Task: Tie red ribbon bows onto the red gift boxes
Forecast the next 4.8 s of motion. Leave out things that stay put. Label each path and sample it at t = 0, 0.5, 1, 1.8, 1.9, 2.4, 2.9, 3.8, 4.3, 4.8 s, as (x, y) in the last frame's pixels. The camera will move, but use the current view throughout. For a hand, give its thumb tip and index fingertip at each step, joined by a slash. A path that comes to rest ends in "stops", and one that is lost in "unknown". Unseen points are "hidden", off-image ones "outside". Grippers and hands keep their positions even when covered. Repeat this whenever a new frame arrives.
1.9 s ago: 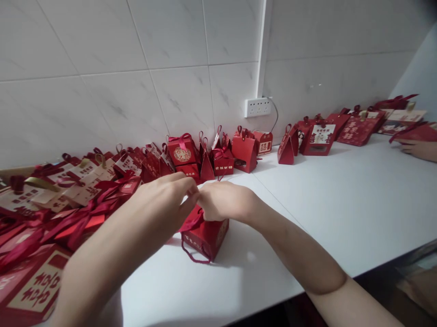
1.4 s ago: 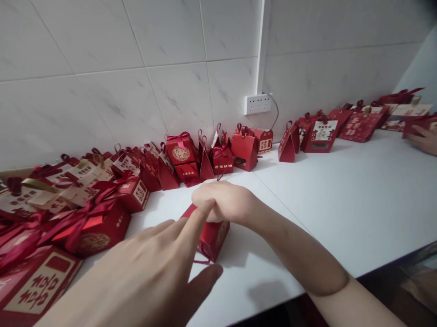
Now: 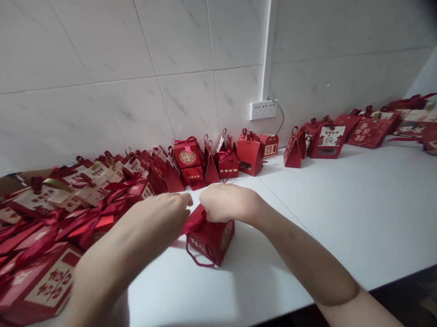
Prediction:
red gift box with cord handles: (212, 236) (211, 229) (209, 224) (203, 223) (199, 216) (201, 217) (196, 224) (185, 251) (183, 253) (184, 254)
red satin ribbon: (194, 221) (202, 218) (201, 207) (198, 200) (197, 195) (198, 186) (189, 177) (194, 142) (190, 149) (186, 157)
left hand: (181, 214)/(181, 227) (199, 210)/(199, 211) (198, 204)/(196, 204) (194, 192)/(192, 195) (189, 184)/(188, 188) (190, 173)/(187, 177) (176, 153)/(175, 157) (174, 155)/(181, 139) (204, 166)/(201, 156) (188, 155)/(188, 156)
right hand: (215, 214)/(211, 215) (215, 206)/(216, 210) (213, 199)/(215, 203) (212, 198)/(211, 198) (214, 198)/(213, 197) (220, 196)/(215, 198) (201, 196)/(214, 190) (203, 139)/(203, 145) (190, 142)/(196, 146) (190, 138)/(192, 142)

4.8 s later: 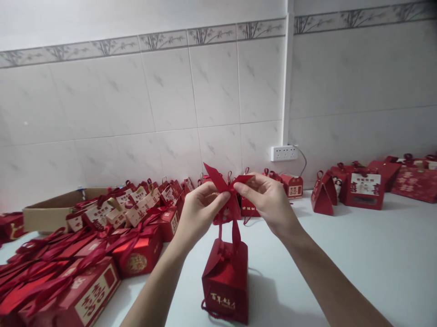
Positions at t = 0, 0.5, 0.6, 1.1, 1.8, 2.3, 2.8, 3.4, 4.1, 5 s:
red gift box with cord handles: (226, 282) (224, 281) (223, 282) (224, 281) (224, 281) (224, 279) (227, 280) (228, 281) (233, 296) (236, 307)
red satin ribbon: (229, 195) (222, 198) (221, 199) (224, 206) (225, 201) (229, 201) (227, 230) (230, 257) (232, 273) (234, 274)
left hand: (231, 194)/(229, 195) (223, 187)/(223, 186) (224, 188)/(224, 187) (226, 196)/(226, 197) (225, 192)/(221, 194) (222, 193)/(221, 194) (191, 224)/(190, 230) (174, 269)/(172, 283) (218, 274)/(208, 295) (219, 277)/(207, 289)
right hand: (234, 183)/(233, 184) (227, 208)/(222, 213) (226, 204)/(226, 217) (227, 206)/(228, 199) (228, 194)/(225, 193) (239, 184)/(243, 168) (273, 219)/(275, 207) (326, 282)/(331, 268) (246, 275)/(257, 286) (254, 269)/(258, 281)

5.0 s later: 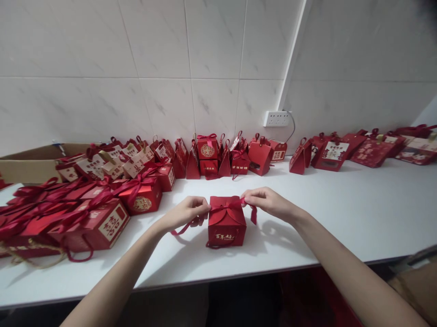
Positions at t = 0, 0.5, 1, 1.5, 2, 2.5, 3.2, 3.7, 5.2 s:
red gift box with cord handles: (227, 223) (226, 224) (225, 224) (226, 224) (226, 225) (226, 225) (223, 214) (226, 215) (229, 212)
red satin ribbon: (226, 205) (218, 206) (218, 202) (216, 200) (216, 201) (221, 203) (219, 188) (223, 192) (227, 192)
left hand: (215, 207)/(205, 216) (211, 214)/(211, 208) (210, 205)/(207, 209) (219, 191)/(220, 191) (207, 197)/(209, 208) (219, 197)/(220, 202) (219, 182)/(218, 185) (223, 195)/(223, 200) (226, 187)/(230, 197)
right hand: (242, 200)/(243, 208) (223, 199)/(219, 203) (224, 201)/(224, 191) (223, 201)/(217, 202) (223, 201)/(218, 203) (223, 201)/(218, 202) (220, 187)/(218, 190) (227, 190)/(227, 193) (229, 195)/(230, 194)

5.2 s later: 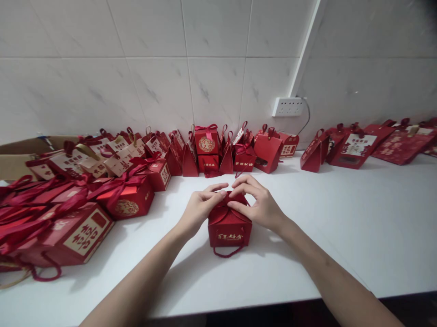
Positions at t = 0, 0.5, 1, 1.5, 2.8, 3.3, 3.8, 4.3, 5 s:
red satin ribbon: (227, 198) (230, 198) (226, 202) (228, 207) (227, 205) (227, 208) (228, 203) (231, 204) (232, 206)
left hand: (226, 192)/(231, 203) (224, 193)/(223, 203) (221, 195)/(214, 207) (219, 209)/(214, 216) (222, 211)/(207, 221) (217, 213)/(204, 222) (218, 215)/(206, 221) (223, 213)/(207, 232) (226, 205)/(217, 227)
right hand: (230, 201)/(231, 200) (236, 197)/(238, 201) (241, 195)/(239, 202) (242, 201)/(238, 207) (234, 199)/(248, 210) (241, 210)/(252, 213) (235, 188)/(232, 188) (222, 188)/(221, 189) (243, 198)/(249, 209)

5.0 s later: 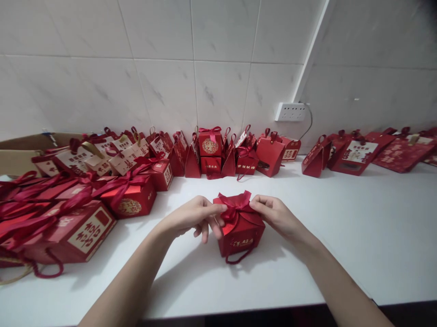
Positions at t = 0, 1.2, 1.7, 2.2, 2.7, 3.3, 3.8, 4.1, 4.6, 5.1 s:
red gift box with cord handles: (240, 229) (236, 229) (236, 230) (240, 236) (240, 235) (239, 234) (240, 237) (240, 236) (240, 238) (236, 248)
red satin ribbon: (236, 208) (233, 209) (238, 209) (240, 211) (239, 212) (235, 214) (236, 218) (237, 219) (236, 217) (233, 226)
left hand: (231, 207)/(220, 228) (221, 194)/(214, 201) (235, 209)/(232, 212) (237, 222)/(240, 207) (237, 223)/(239, 203) (219, 215)/(200, 238) (221, 222)/(206, 222) (220, 225)/(205, 223) (218, 212)/(208, 218) (206, 193)/(200, 185)

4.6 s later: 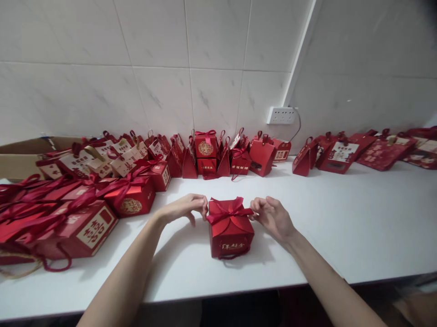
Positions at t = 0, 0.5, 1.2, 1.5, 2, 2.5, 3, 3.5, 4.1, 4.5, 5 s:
red gift box with cord handles: (231, 231) (227, 238) (230, 254) (251, 268) (270, 306) (281, 315) (280, 315) (277, 311) (283, 317) (280, 312) (280, 310)
red satin ribbon: (228, 213) (225, 220) (231, 243) (247, 262) (268, 295) (278, 295) (278, 300) (276, 299) (279, 299) (277, 296) (278, 295)
left hand: (211, 208)/(203, 214) (201, 192)/(196, 186) (207, 239)/(203, 244) (220, 305)/(210, 317) (247, 283)/(238, 287) (255, 271)/(245, 278) (261, 279)/(249, 278) (278, 301)/(246, 261) (286, 303)/(251, 255) (286, 297)/(253, 258) (287, 295)/(254, 258)
right hand: (258, 200)/(257, 212) (278, 233)/(264, 236) (235, 293)/(253, 226) (260, 301)/(282, 238) outside/(290, 249) (322, 292)/(301, 276) (303, 290)/(307, 306) (322, 309)/(302, 267) outside outside outside

